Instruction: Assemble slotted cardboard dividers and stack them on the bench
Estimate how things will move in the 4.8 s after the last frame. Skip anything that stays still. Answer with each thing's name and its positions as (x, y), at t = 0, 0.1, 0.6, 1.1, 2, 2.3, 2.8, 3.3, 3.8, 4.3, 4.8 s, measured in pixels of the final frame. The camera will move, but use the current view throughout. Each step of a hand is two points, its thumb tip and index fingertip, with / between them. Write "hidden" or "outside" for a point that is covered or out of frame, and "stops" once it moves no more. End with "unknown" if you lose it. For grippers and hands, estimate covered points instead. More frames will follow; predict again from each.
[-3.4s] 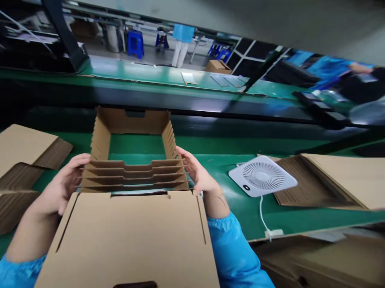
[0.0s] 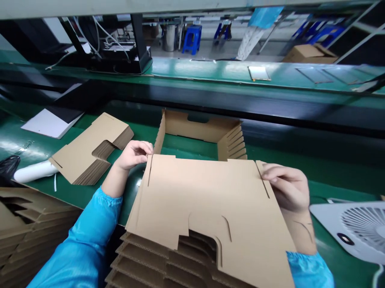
slotted cardboard divider: (208, 200) (207, 204) (222, 190) (221, 148) (199, 162) (198, 163) (197, 168) stops
slotted cardboard divider: (205, 230) (205, 230) (205, 230) (205, 230) (205, 230) (205, 230) (205, 230) (203, 214) (203, 183) (199, 186) (208, 144)
left hand: (147, 161)/(147, 156) (148, 164)/(146, 159) (150, 153)/(148, 152) (149, 152)/(147, 152) (151, 150)/(149, 148) (149, 151)/(148, 146) (142, 150)/(149, 150) (142, 173)/(153, 151) (149, 142)/(149, 142) (147, 150)/(148, 148) (149, 142)/(149, 141)
right hand: (263, 175)/(264, 180) (262, 179)/(262, 180) (258, 176)/(257, 172) (251, 173)/(256, 174) (256, 174)/(256, 178) (259, 176)/(254, 173) (269, 170)/(251, 175) (268, 198)/(251, 174) (252, 164)/(249, 165) (248, 170)/(247, 168) (243, 168)/(250, 163)

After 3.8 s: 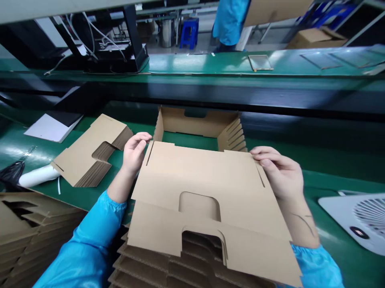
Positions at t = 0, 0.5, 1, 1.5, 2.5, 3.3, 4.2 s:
slotted cardboard divider: (203, 181) (199, 184) (207, 140) (201, 153) (195, 160) stops
slotted cardboard divider: (205, 226) (205, 226) (205, 226) (205, 226) (205, 226) (199, 190) (199, 172)
left hand: (147, 142)/(147, 141) (145, 150)/(146, 148) (147, 142)/(147, 141) (144, 142)/(146, 139) (140, 163)/(154, 142) (138, 145)/(146, 135) (146, 146)/(147, 143)
right hand: (255, 158)/(252, 160) (251, 165)/(250, 163) (246, 163)/(253, 157) (249, 162)/(255, 160) (264, 183)/(244, 165) (257, 167)/(251, 157) (258, 159)/(249, 159)

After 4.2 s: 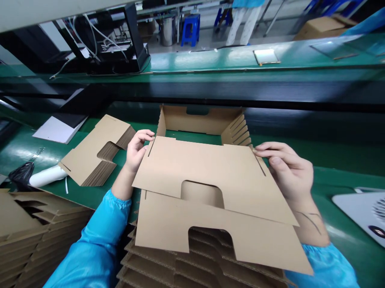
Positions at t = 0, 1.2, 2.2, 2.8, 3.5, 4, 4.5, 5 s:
slotted cardboard divider: (205, 170) (215, 138) (207, 143) (209, 141) (213, 143) (210, 148) (202, 152) hidden
slotted cardboard divider: (211, 218) (211, 218) (211, 218) (211, 218) (211, 218) (211, 218) (211, 218) (206, 185)
left hand: (150, 145)/(151, 142) (149, 141)/(153, 140) (150, 139)/(145, 138) (148, 143)/(146, 131) (147, 149)/(142, 121) (141, 144)/(152, 133) (144, 166)/(157, 140) (151, 147)/(153, 135)
right hand: (266, 155)/(256, 156) (274, 158)/(265, 155) (268, 153)/(262, 153) (278, 162)/(281, 139) (295, 189)/(304, 137) (288, 176)/(267, 145) (277, 184)/(262, 153) (267, 170)/(264, 148)

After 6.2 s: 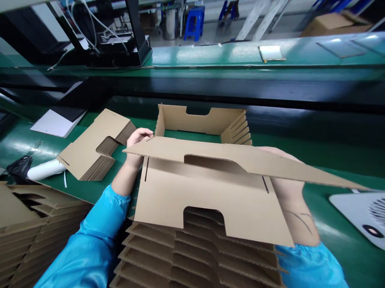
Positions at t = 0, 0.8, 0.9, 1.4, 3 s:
slotted cardboard divider: (214, 154) (205, 136) (206, 136) (205, 136) (200, 141)
left hand: (150, 135)/(151, 134) (147, 135)/(148, 127) (147, 137)/(147, 127) (146, 135)/(151, 132) (137, 148)/(157, 128)
right hand: (256, 156)/(254, 154) (259, 152)/(257, 147) (267, 152)/(259, 147) (267, 151)/(257, 148) unknown

